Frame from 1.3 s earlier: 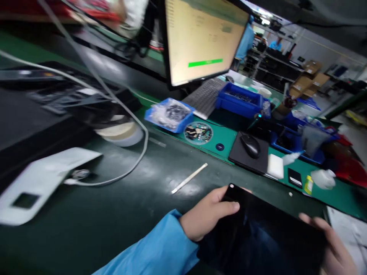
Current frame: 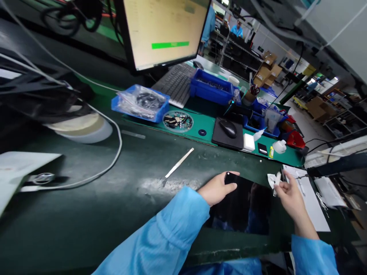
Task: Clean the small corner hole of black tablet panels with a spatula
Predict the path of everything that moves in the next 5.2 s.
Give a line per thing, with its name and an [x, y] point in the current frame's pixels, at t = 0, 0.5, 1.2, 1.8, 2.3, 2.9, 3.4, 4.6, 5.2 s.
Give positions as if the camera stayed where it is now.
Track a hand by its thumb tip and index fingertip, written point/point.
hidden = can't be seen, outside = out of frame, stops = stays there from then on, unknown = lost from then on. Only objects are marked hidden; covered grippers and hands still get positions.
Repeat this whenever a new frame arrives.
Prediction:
flat metal spatula: [277, 184] [259, 170] [254, 169] [253, 167] [252, 177] [249, 181] [251, 186] [250, 184] [245, 178]
left hand: [239, 187]/[239, 175] [240, 186]/[243, 175] [240, 186]/[242, 176] [239, 185]/[242, 175] [241, 186]/[244, 177] [240, 188]/[246, 178] [240, 189]/[246, 177] [241, 188]/[246, 179] [242, 185]/[246, 176]
right hand: [274, 182]/[281, 170] [251, 171]/[253, 164] [243, 174]/[242, 173] [243, 173]/[243, 171] [240, 183]/[240, 179] [240, 185]/[237, 181] [241, 188]/[237, 184] [241, 187]/[237, 183] [238, 181]/[235, 177]

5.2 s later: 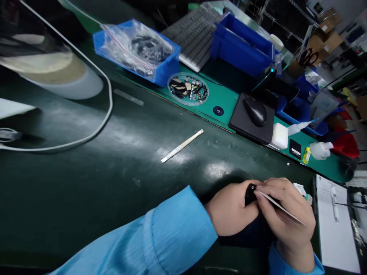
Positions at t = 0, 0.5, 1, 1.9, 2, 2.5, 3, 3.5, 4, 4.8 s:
flat metal spatula: [280, 206] [279, 207] [284, 214] [288, 217] [288, 217] [288, 217] [288, 223] [289, 223] [289, 225] [288, 221]
right hand: [259, 194]/[258, 191] [258, 192]/[255, 190] [256, 192]/[255, 190] [261, 198]/[259, 195] [262, 198]/[260, 195] [262, 198]/[262, 198] [261, 200]/[258, 199] stops

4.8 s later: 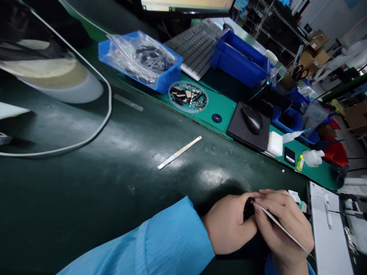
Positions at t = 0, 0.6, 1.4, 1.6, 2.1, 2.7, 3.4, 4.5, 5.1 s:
black tablet panel: [256, 243] [256, 243] [256, 243] [257, 243] [260, 238] [264, 232] [263, 233] [261, 245] [262, 247]
flat metal spatula: [283, 229] [282, 228] [282, 227] [283, 227] [290, 221] [321, 216] [299, 216] [284, 241] [283, 243]
left hand: [261, 216]/[269, 201] [260, 215]/[268, 201] [262, 215]/[268, 200] [263, 215]/[269, 200] [261, 212]/[269, 197] [255, 214]/[263, 196] [256, 215]/[265, 197] [263, 219]/[278, 204] [262, 221]/[278, 204]
right hand: [258, 207]/[256, 205] [255, 207]/[255, 205] [257, 206]/[256, 206] [258, 207]/[257, 207] [259, 204]/[258, 203] [290, 200]/[290, 192] [269, 204]/[272, 198] [262, 214]/[258, 214] [263, 214]/[256, 214]

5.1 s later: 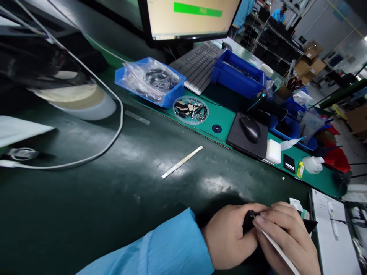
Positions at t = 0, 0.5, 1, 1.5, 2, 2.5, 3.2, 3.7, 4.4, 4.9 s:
flat metal spatula: [281, 251] [281, 251] [283, 248] [284, 250] [285, 251] [288, 247] [288, 252] [285, 249] stops

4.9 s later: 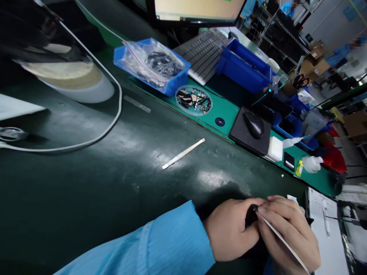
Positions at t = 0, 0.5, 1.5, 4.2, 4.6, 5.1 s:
black tablet panel: [261, 248] [260, 250] [259, 250] [265, 224] [265, 225] [267, 220]
left hand: [264, 222]/[274, 205] [262, 223]/[272, 206] [261, 223]/[271, 206] [255, 204]/[261, 187] [257, 206]/[262, 188] [256, 207]/[265, 189]

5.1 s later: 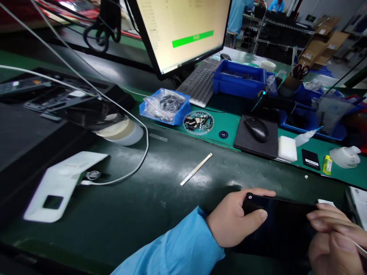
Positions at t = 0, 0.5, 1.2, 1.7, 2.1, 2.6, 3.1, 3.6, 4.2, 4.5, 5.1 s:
black tablet panel: [281, 229] [279, 226] [281, 226] [277, 219] [287, 262] outside outside outside outside outside outside
flat metal spatula: hidden hidden [354, 249] [314, 245] outside outside outside outside outside hidden hidden
left hand: [267, 214]/[275, 194] [267, 217]/[277, 196] [270, 222]/[283, 199] [260, 213]/[250, 179] outside/[239, 226] unknown

